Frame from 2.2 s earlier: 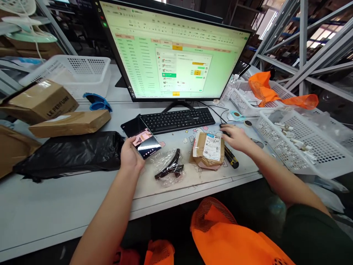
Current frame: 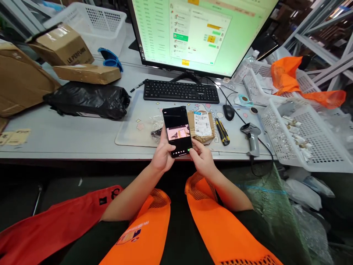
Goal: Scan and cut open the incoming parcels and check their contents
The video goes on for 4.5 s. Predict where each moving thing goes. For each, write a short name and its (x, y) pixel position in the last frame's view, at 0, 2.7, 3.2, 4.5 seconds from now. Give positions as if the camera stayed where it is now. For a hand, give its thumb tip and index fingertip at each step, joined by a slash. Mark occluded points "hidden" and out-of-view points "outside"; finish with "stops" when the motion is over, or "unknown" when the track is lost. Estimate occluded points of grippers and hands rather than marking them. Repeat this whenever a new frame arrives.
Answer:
smartphone: (178, 132) (141, 136) stops
small cardboard parcel with white label: (201, 126) (200, 129) (198, 121) (193, 116)
gray barcode scanner: (252, 136) hidden (225, 121) (241, 137)
left hand: (178, 146)/(170, 118) (198, 118)/(194, 112) (201, 117)/(193, 110) (197, 121)/(191, 116)

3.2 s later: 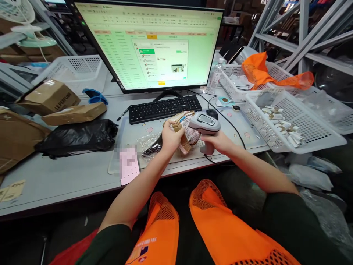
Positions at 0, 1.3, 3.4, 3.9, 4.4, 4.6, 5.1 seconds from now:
small cardboard parcel with white label: (183, 132) (177, 130) (202, 145) (188, 145) (187, 137) (188, 141) (187, 142)
black part in clear plastic wrap: (151, 146) (151, 146) (161, 148) (172, 141) (185, 133) (181, 140) (187, 145)
gray barcode scanner: (205, 127) (226, 139) (236, 128) stops
left hand: (183, 130)/(174, 125) (181, 134)/(173, 131) (155, 135)/(162, 137) (169, 138)/(167, 142) (185, 151)/(195, 135) (178, 149)/(185, 135) (183, 148)/(189, 145)
right hand: (199, 138)/(197, 130) (220, 150)/(214, 145) (218, 151)/(211, 147) (203, 153)/(203, 141) (202, 146)/(192, 143) stops

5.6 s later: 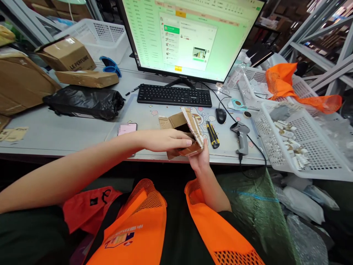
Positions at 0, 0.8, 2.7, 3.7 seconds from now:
small cardboard parcel with white label: (185, 132) (186, 145) (192, 142) (190, 140)
left hand: (192, 151)/(193, 150) (174, 154)/(174, 151) (183, 149)/(179, 125) (182, 139)/(180, 128)
right hand: (204, 137)/(191, 133) (192, 149)/(189, 143) (185, 143)/(185, 142) (200, 139)/(200, 130)

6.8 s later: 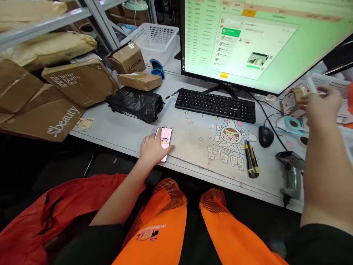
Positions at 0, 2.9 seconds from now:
left hand: (169, 144)/(158, 129) (158, 192)/(166, 179)
right hand: (301, 96)/(312, 90) (257, 134)/(262, 127)

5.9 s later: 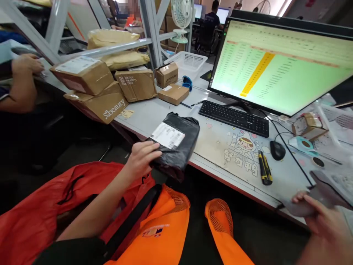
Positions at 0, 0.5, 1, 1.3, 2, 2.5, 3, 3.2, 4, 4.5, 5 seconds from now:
gray barcode scanner: (320, 195) (251, 180) (294, 190) (316, 195) stops
black plastic mailer bag: (175, 143) (195, 146) (183, 136) (189, 133) (188, 130) (215, 134) (216, 150) (213, 149) (215, 157) (212, 151) (221, 152)
yellow and black utility knife: (265, 168) (265, 168) (265, 168) (265, 167) (264, 166) (261, 165) (250, 176) (237, 171) (204, 140) (251, 138) (254, 147)
left hand: (157, 157)/(155, 151) (173, 149)/(182, 154) (161, 142)/(163, 138) (171, 143)/(169, 139) (176, 143)/(172, 137) (198, 140)/(195, 130) (196, 155)/(193, 154) (192, 148)/(188, 146) (196, 156)/(191, 143) (200, 140)/(193, 145) (213, 136)/(204, 144)
right hand: (301, 191)/(291, 177) (248, 198)/(244, 191) unknown

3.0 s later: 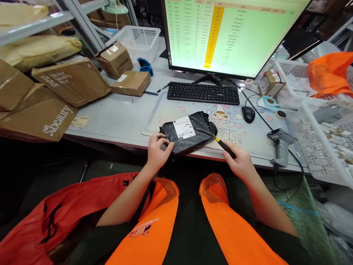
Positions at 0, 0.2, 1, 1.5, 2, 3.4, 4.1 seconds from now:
black plastic mailer bag: (188, 132) (187, 133) (195, 140) (190, 137) (191, 136) (186, 124) (165, 130)
yellow and black utility knife: (225, 147) (212, 146) (175, 127) (223, 111) (226, 118) stops
left hand: (173, 144)/(170, 143) (167, 138)/(164, 136) (174, 144)/(167, 133) (173, 127)/(168, 134) (178, 120)/(173, 131) (189, 100)/(175, 107) (143, 119)/(141, 129)
right hand: (222, 151)/(220, 141) (212, 150)/(208, 140) (178, 128)/(177, 126) (223, 112)/(226, 108) (181, 126)/(182, 129) (188, 132)/(186, 105) (254, 132)/(252, 124)

